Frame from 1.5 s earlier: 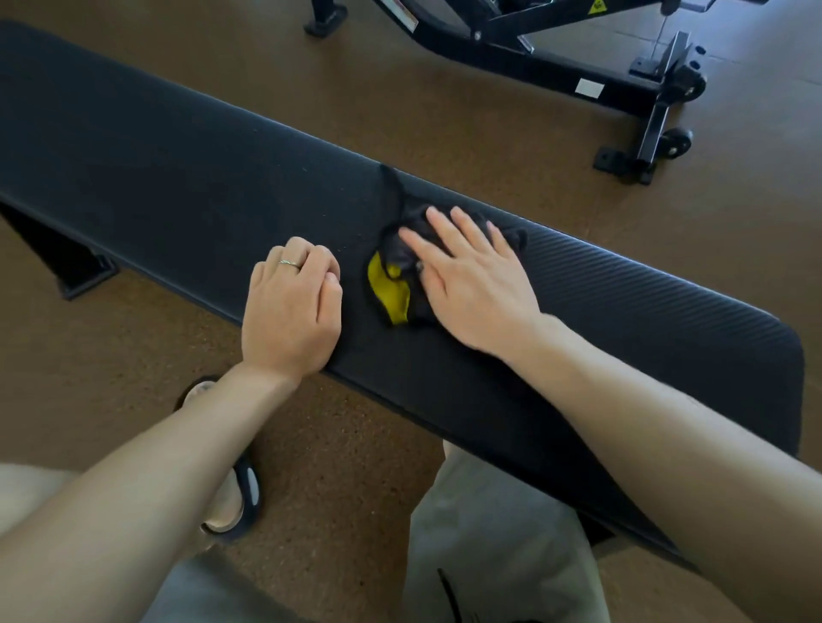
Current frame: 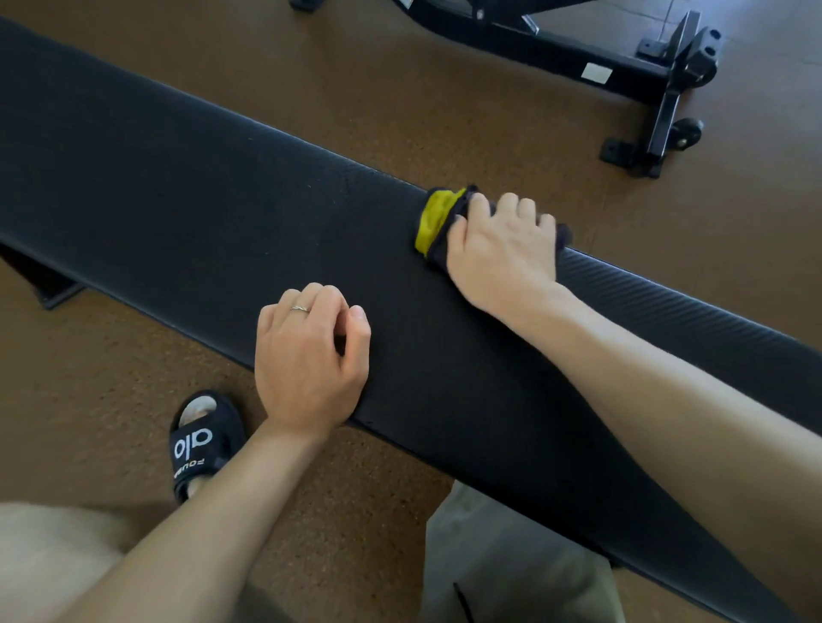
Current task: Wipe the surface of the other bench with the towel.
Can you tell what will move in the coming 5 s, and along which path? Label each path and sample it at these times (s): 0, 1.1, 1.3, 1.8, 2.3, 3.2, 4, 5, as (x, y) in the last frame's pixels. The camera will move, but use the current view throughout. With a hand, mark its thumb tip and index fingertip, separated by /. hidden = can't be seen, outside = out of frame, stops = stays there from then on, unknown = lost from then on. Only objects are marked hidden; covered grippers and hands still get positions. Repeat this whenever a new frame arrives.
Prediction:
black and yellow towel: (475, 229) (404, 224) (457, 294) (374, 284) (282, 327) (361, 387) (354, 387) (286, 231)
left hand: (345, 302)/(339, 332) (338, 311)/(336, 333) (335, 310)/(336, 331) (311, 311)/(315, 331) (192, 287)/(192, 249) (195, 286)/(194, 247) (194, 284)/(194, 247) (143, 208)/(145, 234)
right hand: (463, 216)/(483, 213) (400, 249)/(406, 206) (460, 320)/(456, 271) (368, 311)/(339, 273) (272, 383)/(226, 330) (375, 427)/(315, 382) (352, 432)/(309, 384) (269, 228)/(271, 188)

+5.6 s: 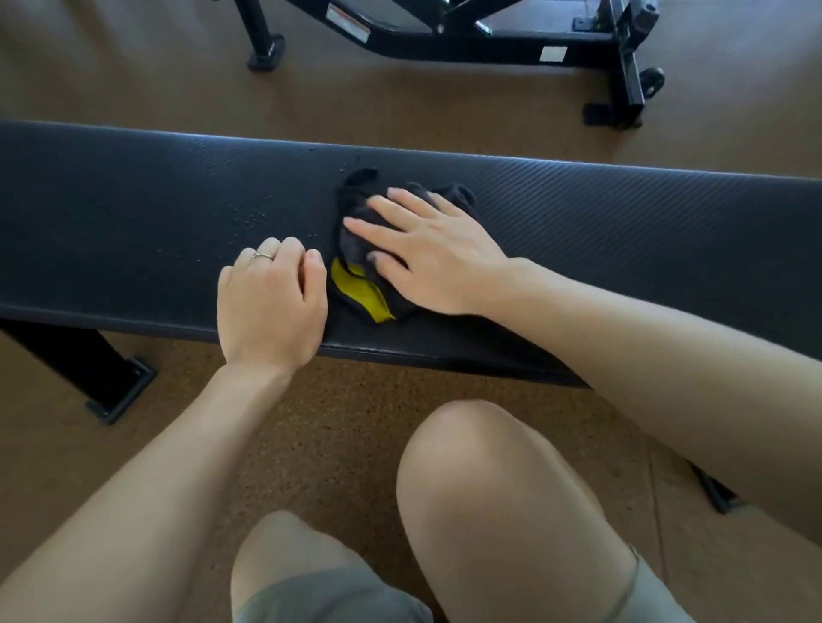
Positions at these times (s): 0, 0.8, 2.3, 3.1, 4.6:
black and yellow towel: (392, 247) (513, 184) (387, 292) (355, 291) (421, 172)
left hand: (301, 249)/(295, 284) (294, 249)/(290, 288) (276, 250)/(287, 277) (247, 263)/(248, 257) (243, 273)/(246, 260)
right hand: (376, 250)/(356, 216) (499, 171)/(505, 156) (357, 318)/(338, 277) (323, 340)/(304, 281) (409, 162)/(405, 137)

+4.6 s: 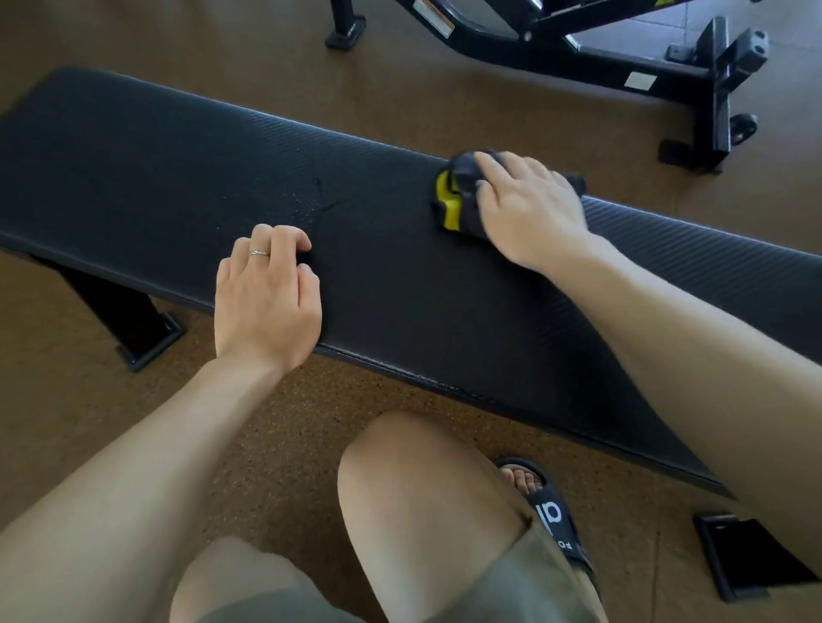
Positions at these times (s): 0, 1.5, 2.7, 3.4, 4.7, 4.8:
black and yellow towel: (491, 193) (406, 277) (421, 181) (414, 182) (232, 271) (302, 296)
left hand: (295, 265)/(300, 252) (301, 268)/(301, 253) (293, 268)/(295, 256) (299, 264)/(301, 255) (94, 224)/(127, 195) (103, 225)/(129, 195)
right hand: (482, 181)/(481, 154) (390, 296)/(378, 254) (402, 172)/(404, 136) (408, 177)/(404, 145) (259, 325)/(188, 280) (318, 342)/(253, 302)

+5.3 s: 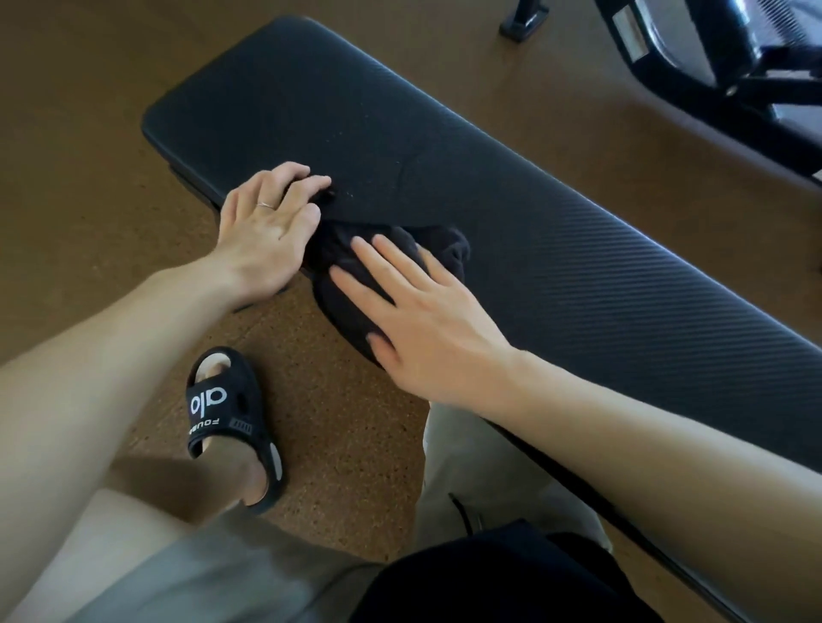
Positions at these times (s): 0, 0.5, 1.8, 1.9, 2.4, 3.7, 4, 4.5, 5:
black and yellow towel: (383, 280) (455, 240) (373, 131) (376, 107) (511, 194) (398, 199) (360, 131) (349, 260) (277, 203)
left hand: (305, 202)/(328, 178) (330, 214)/(326, 184) (326, 213)/(315, 178) (325, 211)/(316, 176) (329, 215)/(313, 180) (246, 175)/(219, 143) (184, 155)/(180, 142) (175, 158)/(177, 143) (174, 152)/(175, 131)
right hand: (377, 332)/(351, 265) (444, 246)/(429, 202) (364, 129)/(345, 103) (372, 100)/(358, 74) (502, 187)/(503, 149) (385, 224)/(377, 179) (337, 134)/(342, 97) (355, 320)/(308, 274) (291, 266)/(245, 220)

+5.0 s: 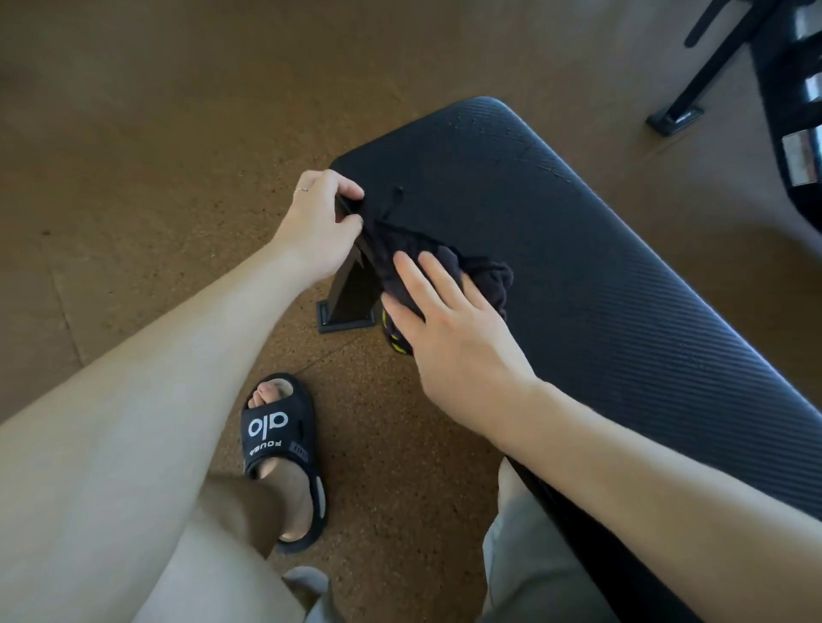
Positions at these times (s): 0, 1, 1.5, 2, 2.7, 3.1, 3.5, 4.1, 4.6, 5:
black and yellow towel: (434, 283) (480, 298) (471, 259) (460, 147) (533, 177) (602, 231) (474, 107) (477, 200) (555, 220) (533, 166)
left hand: (353, 209)/(358, 189) (360, 192)/(357, 195) (371, 184)/(351, 170) (395, 206)/(374, 183) (395, 214)/(375, 185) (393, 211)/(372, 183) (391, 214)/(365, 182) (391, 214)/(376, 190) (389, 209)/(373, 188) (385, 214)/(371, 195)
right hand: (429, 347)/(398, 290) (464, 322)/(450, 273) (451, 285)/(440, 240) (445, 141)/(439, 114) (539, 169)/(539, 138) (608, 226)/(606, 184) (485, 87)/(486, 92) (465, 228)/(440, 196) (548, 242)/(521, 206) (543, 163)/(529, 131)

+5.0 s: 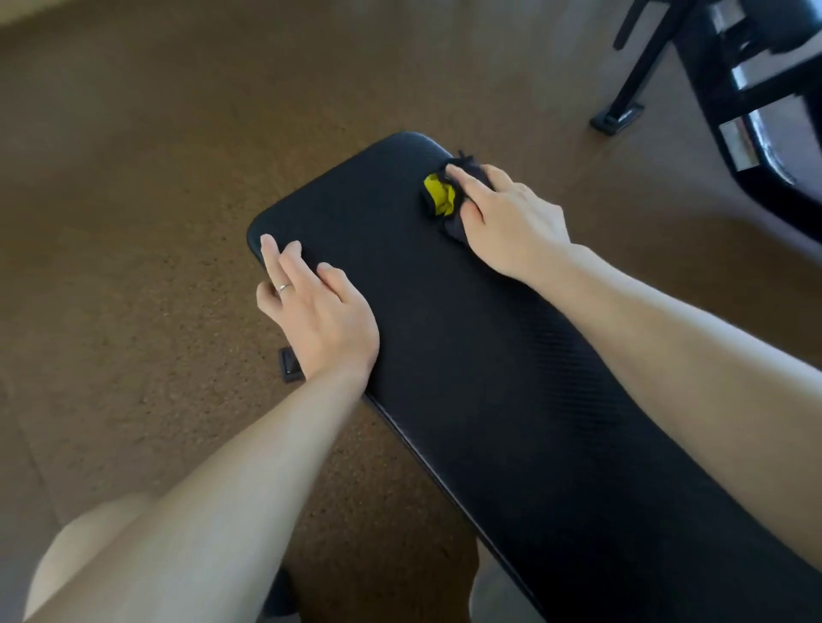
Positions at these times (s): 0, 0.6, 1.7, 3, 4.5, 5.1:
black and yellow towel: (465, 199) (424, 229) (287, 242) (317, 201) (469, 204) (298, 204)
left hand: (312, 272)/(299, 251) (321, 274)/(306, 247) (238, 225)/(292, 236) (246, 213)/(277, 235) (256, 226)/(271, 220) (228, 203)/(273, 235)
right hand: (473, 197)/(456, 165) (399, 246)/(395, 208) (283, 280)/(248, 255) (284, 207)/(299, 177) (424, 202)/(458, 170) (260, 219)/(268, 212)

